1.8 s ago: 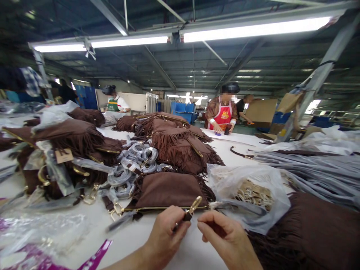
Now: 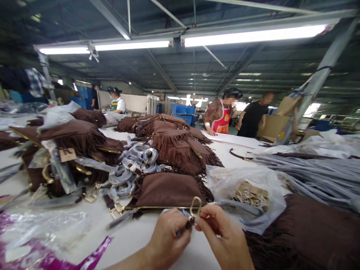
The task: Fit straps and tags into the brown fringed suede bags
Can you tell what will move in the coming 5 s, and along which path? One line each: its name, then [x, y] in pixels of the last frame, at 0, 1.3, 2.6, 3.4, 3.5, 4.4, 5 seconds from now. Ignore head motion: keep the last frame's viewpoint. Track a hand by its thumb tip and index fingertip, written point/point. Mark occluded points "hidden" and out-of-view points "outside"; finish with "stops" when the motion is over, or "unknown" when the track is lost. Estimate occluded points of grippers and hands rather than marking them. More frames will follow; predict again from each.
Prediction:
coiled wrapped strap with gold clasps: [188, 224] [227, 256] hidden [210, 237] hidden hidden hidden
brown fringed suede bag: [169, 191] [152, 186] [177, 195] [171, 189] [171, 189] [170, 192] [168, 190]
left hand: [186, 228]/[187, 238] [208, 200]/[200, 213] [157, 186]/[160, 189] [183, 202]/[193, 199] [183, 203]/[194, 202] [184, 198]/[192, 198] [182, 202]/[186, 205]
right hand: [198, 219]/[199, 220] [228, 206]/[213, 207] [183, 232]/[175, 234] [185, 237]/[176, 238] [186, 236]/[176, 237] [197, 210]/[195, 217] unknown

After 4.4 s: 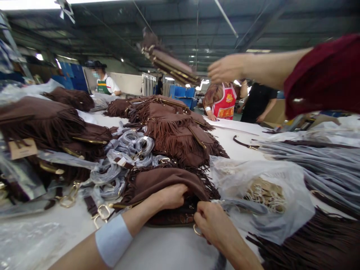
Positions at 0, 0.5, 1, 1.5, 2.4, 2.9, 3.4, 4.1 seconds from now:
brown fringed suede bag: [168, 187] [164, 187] [152, 187] [156, 191] [154, 192] [149, 191] [151, 192] [152, 193]
left hand: [184, 198]/[193, 197] [182, 206]/[187, 208] [198, 196]/[199, 198] [210, 207]/[209, 210] [209, 199]/[207, 203] [200, 188]/[200, 184] [199, 186]/[197, 188] [196, 191]/[197, 194]

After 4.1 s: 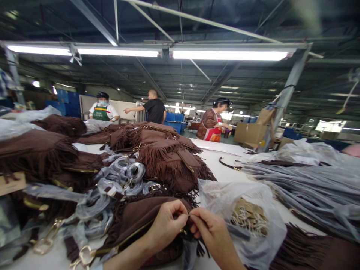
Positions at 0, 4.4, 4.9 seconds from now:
right hand: [192, 215]/[189, 224] [250, 212]/[244, 222] [232, 226]/[229, 230]

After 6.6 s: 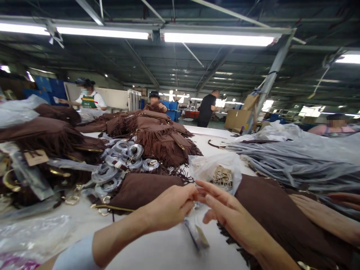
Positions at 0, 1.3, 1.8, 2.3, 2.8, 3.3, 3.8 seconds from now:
brown paper hang tag: [201, 237] [201, 228] [200, 227] [198, 226] [207, 228] [202, 224] [203, 225]
left hand: [190, 203]/[195, 206] [186, 211]/[189, 210] [184, 209]/[188, 208] [185, 205]/[190, 207] [179, 186]/[183, 185] [180, 190]/[186, 185] [185, 200]/[189, 205]
right hand: [206, 197]/[196, 185] [198, 213]/[198, 221] [195, 208]/[195, 218] [189, 206]/[188, 213] [192, 203]/[191, 205] [191, 197]/[192, 206] [192, 196]/[194, 206]

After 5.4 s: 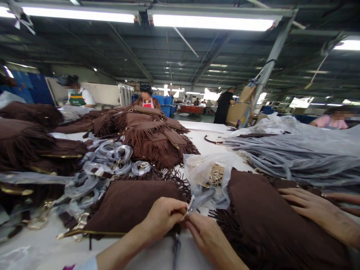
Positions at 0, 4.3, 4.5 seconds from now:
brown fringed suede bag: [135, 205] outside outside
brown fringed suede bag: [276, 221] [151, 255] outside
left hand: [186, 220]/[190, 224] [129, 209]/[139, 200] [133, 217]/[131, 218]

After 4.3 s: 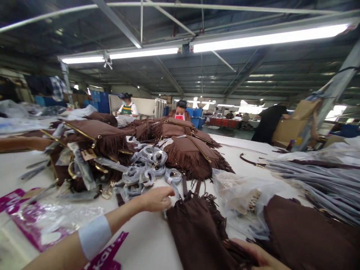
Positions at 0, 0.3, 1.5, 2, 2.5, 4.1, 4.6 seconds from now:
brown fringed suede bag: [200, 234] [191, 243] [158, 217] stops
left hand: [167, 203]/[174, 199] [169, 212]/[167, 212] [139, 189]/[143, 193] [96, 231]/[108, 212] [91, 212]/[95, 212] [100, 219]/[104, 208] [152, 206]/[151, 220]

